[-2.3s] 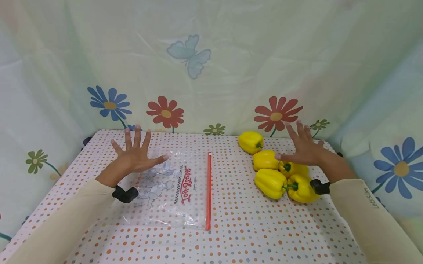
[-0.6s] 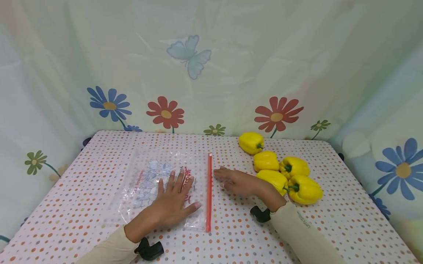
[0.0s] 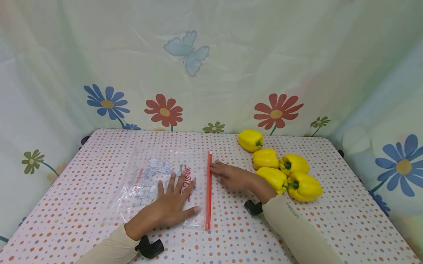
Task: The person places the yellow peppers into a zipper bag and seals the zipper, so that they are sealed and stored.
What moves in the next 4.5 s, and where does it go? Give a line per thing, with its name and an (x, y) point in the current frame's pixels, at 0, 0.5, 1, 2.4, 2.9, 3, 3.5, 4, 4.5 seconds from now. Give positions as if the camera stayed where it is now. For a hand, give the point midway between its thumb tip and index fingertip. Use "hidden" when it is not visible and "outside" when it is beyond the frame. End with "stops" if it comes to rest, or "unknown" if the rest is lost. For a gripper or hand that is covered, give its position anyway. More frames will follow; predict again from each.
clear zipper bag with red zip: (161, 186) (160, 186) (157, 182) (160, 172) (159, 167) (159, 166) (161, 163) (165, 160) (173, 159)
right hand: (223, 172) (222, 171) (223, 171) (223, 170) (223, 171) (223, 171) (226, 169) (236, 169) (254, 169)

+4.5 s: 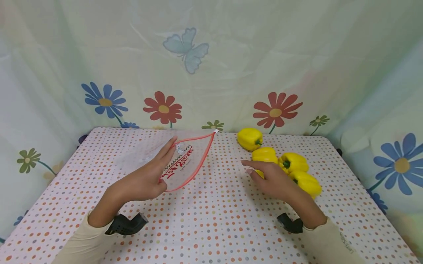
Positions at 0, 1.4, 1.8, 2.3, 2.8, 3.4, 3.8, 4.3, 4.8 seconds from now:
clear zipper bag with red zip: (173, 158) (181, 158) (186, 159) (189, 160) (189, 160) (188, 159) (184, 159) stops
yellow bell pepper: hidden (266, 179) (263, 179) (262, 161) (252, 152) (222, 159) (209, 162) (206, 161) (199, 163)
left hand: (179, 163) (178, 155) (183, 156) (186, 157) (188, 155) (190, 155) (190, 156) (192, 157) (193, 158)
right hand: (254, 168) (282, 177) (280, 176) (281, 160) (275, 155) (244, 156) (228, 157) (224, 157) (215, 158)

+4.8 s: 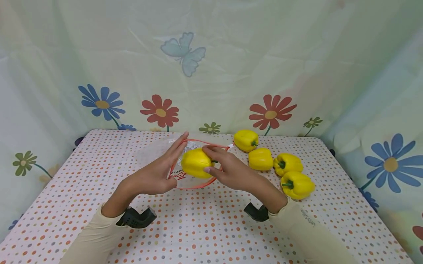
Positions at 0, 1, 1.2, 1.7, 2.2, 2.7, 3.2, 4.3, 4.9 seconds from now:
clear zipper bag with red zip: (180, 160) (178, 160) (178, 160) (176, 157) (177, 156) (180, 156) (185, 161) (187, 165) (187, 165)
yellow bell pepper: (197, 164) (190, 163) (188, 164) (191, 158) (189, 157) (189, 158) (186, 162) (189, 165) (189, 166)
left hand: (191, 159) (192, 161) (190, 159) (185, 156) stops
right hand: (213, 159) (204, 157) (203, 157) (205, 153) (206, 155) (209, 155) (240, 149) (268, 149) (269, 155)

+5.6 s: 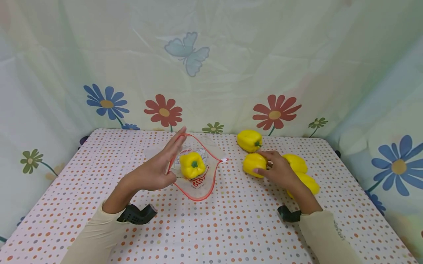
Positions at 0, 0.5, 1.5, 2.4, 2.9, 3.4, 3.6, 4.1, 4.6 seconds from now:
yellow bell pepper: (192, 165) (192, 165) (193, 166) hidden hidden (187, 154) (189, 153) (189, 154) (188, 143)
yellow bell pepper: (255, 165) (251, 159) (233, 161) (202, 163) (200, 167) (198, 167) (201, 165) (200, 166) (192, 160)
right hand: (266, 160) (263, 156) (246, 157) (214, 163) (211, 168) (207, 164) (211, 162) (209, 163) (213, 162)

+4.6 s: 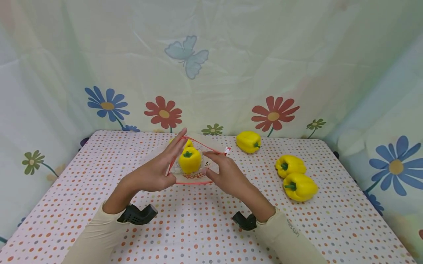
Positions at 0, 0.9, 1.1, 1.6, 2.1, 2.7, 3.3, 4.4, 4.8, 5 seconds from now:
yellow bell pepper: (300, 187) (300, 187) (300, 187) (300, 187) (300, 187) (300, 187) (298, 187) (291, 185) (282, 178) (276, 177)
right hand: (212, 163) (227, 160) (237, 161) (267, 165) (295, 174) (316, 180) (314, 185) (308, 183) (300, 175) (294, 174)

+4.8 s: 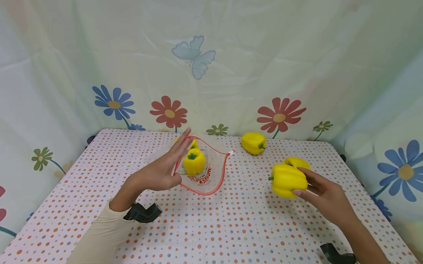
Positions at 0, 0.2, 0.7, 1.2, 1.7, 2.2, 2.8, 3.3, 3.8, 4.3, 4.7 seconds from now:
yellow bell pepper: (289, 180) (283, 179) (267, 176) (250, 174) (232, 174) (219, 175) (210, 176) (208, 175) (207, 177) (209, 174) (201, 169)
right hand: (306, 178) (300, 176) (284, 173) (268, 172) (250, 171) (235, 171) (225, 173) (222, 172) (219, 173) (222, 170) (223, 169)

